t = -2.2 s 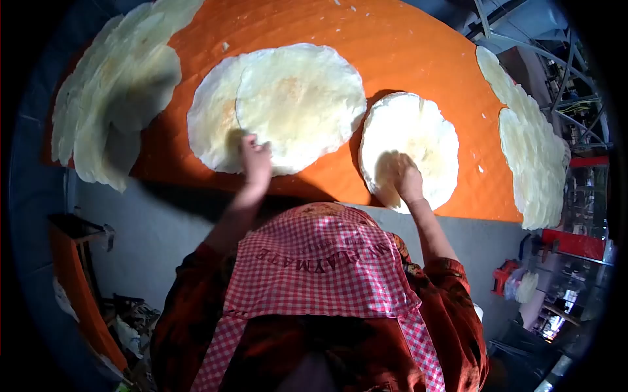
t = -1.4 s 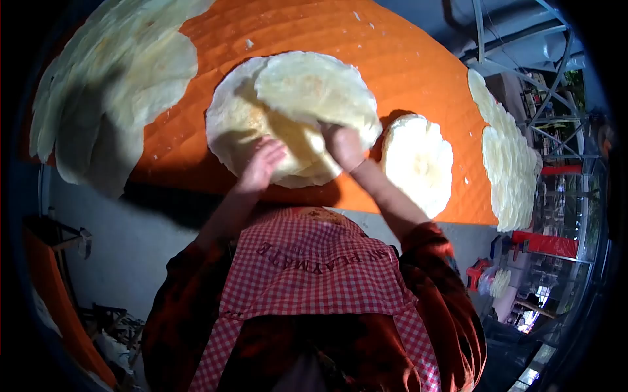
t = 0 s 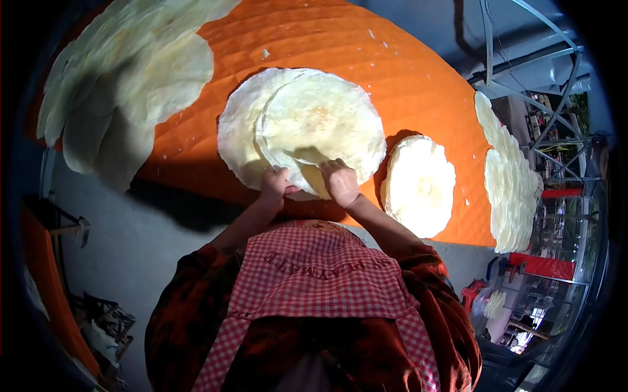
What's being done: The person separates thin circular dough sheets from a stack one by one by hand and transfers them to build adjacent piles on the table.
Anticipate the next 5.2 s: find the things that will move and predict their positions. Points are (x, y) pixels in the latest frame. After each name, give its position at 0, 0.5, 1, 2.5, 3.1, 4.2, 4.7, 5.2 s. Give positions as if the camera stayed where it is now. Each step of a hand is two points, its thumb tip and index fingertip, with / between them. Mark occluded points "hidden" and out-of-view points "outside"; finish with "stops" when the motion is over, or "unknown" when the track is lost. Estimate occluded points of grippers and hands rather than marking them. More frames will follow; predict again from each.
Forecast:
stack of round dough sheets: (306, 133) (300, 133) (299, 133) (283, 140) (279, 137) (312, 138) (321, 140) (318, 136)
thin round dough sheet: (322, 127) (313, 129) (314, 130) (322, 90) (282, 130) (315, 119) (324, 121) (320, 126)
left hand: (287, 166)/(289, 164) (286, 167)/(289, 162) (287, 168)/(292, 165) (231, 166)/(222, 163) (244, 168)/(245, 164) (275, 164)/(270, 159) (282, 161)/(280, 158) (282, 164)/(279, 156)
right hand: (326, 176)/(323, 168) (312, 193)/(319, 165) (305, 184)/(311, 164) (367, 93)/(361, 89) (271, 173)/(272, 165) (322, 160)/(319, 145) (336, 160)/(333, 151) (318, 182)/(318, 159)

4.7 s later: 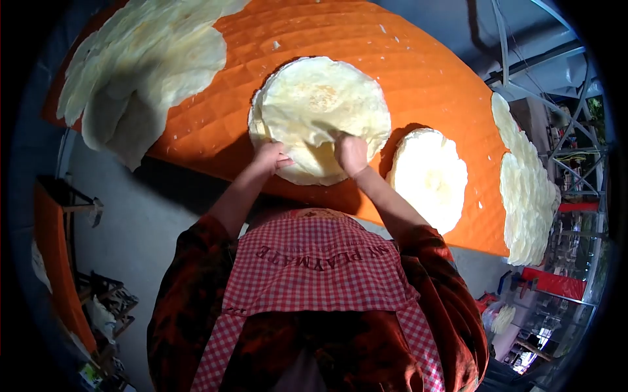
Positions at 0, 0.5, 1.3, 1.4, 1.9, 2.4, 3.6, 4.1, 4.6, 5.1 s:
stack of round dough sheets: (320, 122) (317, 117) (309, 125) (310, 120) (302, 141) (312, 114) (306, 130) (316, 120) stops
thin round dough sheet: (324, 104) (321, 109) (347, 65) (365, 34) (317, 76) (315, 108) hidden hidden hidden hidden
left hand: (284, 144)/(283, 141) (283, 146)/(281, 139) (289, 152)/(284, 141) (289, 150)/(283, 140) (268, 150)/(262, 148) (279, 147)/(278, 146) (264, 147)/(251, 136) (264, 132)/(281, 131) (275, 156)/(283, 147) (275, 152)/(285, 144)
right hand: (336, 143)/(332, 134) (317, 165)/(317, 142) (378, 53)/(383, 48) (404, 16)/(409, 12) (340, 122)/(330, 110) (305, 164)/(307, 144) (354, 133)/(354, 134) (360, 135)/(363, 130) (305, 172)/(305, 144) (299, 163)/(300, 149)

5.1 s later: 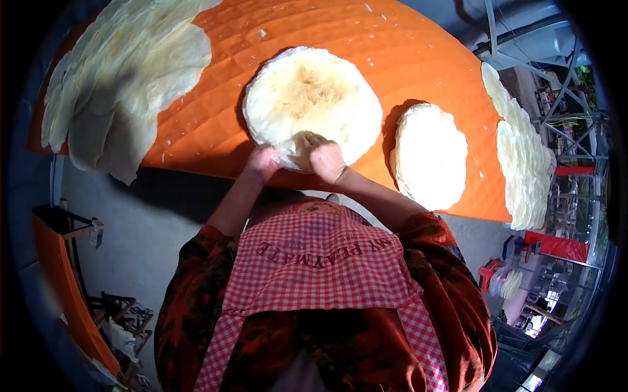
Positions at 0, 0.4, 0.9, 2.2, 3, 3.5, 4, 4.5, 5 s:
stack of round dough sheets: (312, 108) (314, 107) (313, 107) (313, 115) (458, 150) (434, 159) stops
thin round dough sheet: hidden hidden hidden hidden hidden hidden hidden (342, 116) (306, 109)
left hand: (278, 144)/(287, 135) (278, 152)/(287, 139) (277, 159)/(284, 139) (276, 150)/(284, 148) (435, 153)/(430, 142) (410, 165)/(407, 159) (421, 163)/(425, 138) (359, 156)/(351, 146) (259, 152)/(271, 149)
right hand: (305, 153)/(305, 138) (307, 150)/(307, 136) (301, 158)/(303, 137) (374, 134)/(361, 128) (494, 183)/(500, 171) (463, 189)/(465, 181) (450, 185)/(462, 172) (452, 169)/(460, 160) (289, 157)/(286, 142)

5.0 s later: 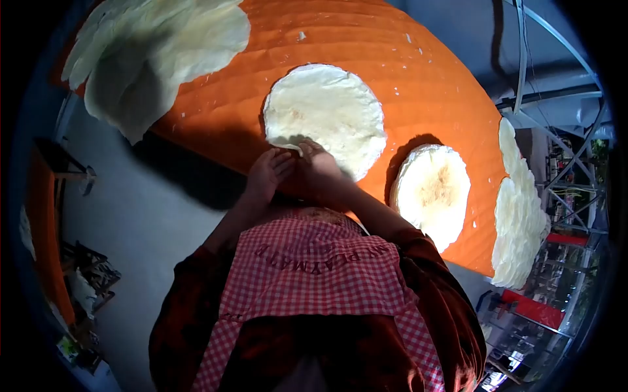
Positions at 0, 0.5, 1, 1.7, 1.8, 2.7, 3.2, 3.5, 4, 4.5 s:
thin round dough sheet: (325, 121) (331, 127) (343, 131) (292, 125) (300, 118) (293, 113) (310, 105) (338, 134) (463, 198) (439, 204)
thin round dough sheet: (325, 121) (329, 124) (341, 125) (366, 88) (398, 72) (288, 108) hidden hidden hidden hidden
left hand: (268, 149)/(281, 150) (273, 125)/(290, 126) (303, 130)/(307, 123) (248, 134)/(253, 134) (244, 134)/(250, 134) (258, 141)/(265, 140) (255, 131)/(260, 131) (286, 142)/(293, 130) (435, 174)/(429, 157) (413, 193)/(412, 182)
right hand: (296, 162)/(297, 147) (334, 181)/(322, 168) (292, 121)/(317, 110) (405, 73)/(398, 67) (449, 44)/(439, 50) (253, 160)/(265, 145) (325, 88)/(325, 82) (395, 156)/(395, 150) (497, 231)/(498, 223) (460, 232)/(461, 229)

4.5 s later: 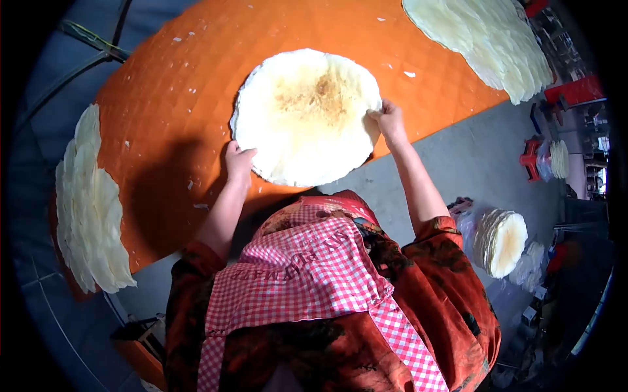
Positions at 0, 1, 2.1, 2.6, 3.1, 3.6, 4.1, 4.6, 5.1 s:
thin round dough sheet: (307, 118) (294, 117) stops
bunch of pale dough sheets: hidden hidden (93, 282) (93, 282) (76, 279) (76, 278) (84, 267) (101, 260) (98, 271)
left hand: (255, 150)/(249, 141) (312, 171)/(309, 142) (156, 291)/(158, 290) (137, 320)/(138, 319) (105, 308)/(106, 306) (92, 300)/(94, 297) (91, 293)/(95, 290) (99, 293)/(105, 290) (109, 293)/(113, 291)
right hand: (368, 111)/(369, 106) (261, 83)/(262, 64) (138, 237)/(135, 232) (122, 276)/(119, 272) (84, 284)/(81, 282) (79, 273)/(78, 273) (85, 260)/(87, 257) (106, 269)/(112, 264) (102, 269)/(107, 264)

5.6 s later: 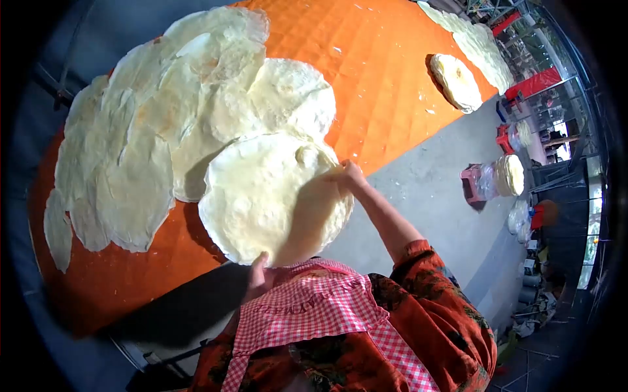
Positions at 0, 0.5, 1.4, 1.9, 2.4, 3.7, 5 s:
bunch of pale dough sheets: (275, 199) (379, 129) (393, 80) stops
thin round dough sheet: (132, 194) (132, 194) (141, 180) (146, 144) (274, 64) (433, 64) (429, 50)
thin round dough sheet: (289, 100) (289, 100) (277, 105) (258, 108) (303, 103) hidden hidden
left hand: (263, 250)/(277, 244) (349, 194)/(357, 184) (176, 199)/(162, 189) (174, 171)/(175, 175) (306, 94)/(305, 90) (402, 87)/(396, 87) (397, 98)/(396, 100)
right hand: (329, 174)/(339, 166) (440, 91)/(434, 80) (302, 110)/(299, 102) (299, 78)/(298, 79) (328, 82)/(324, 84) (433, 104)/(431, 110) (424, 78)/(420, 77)

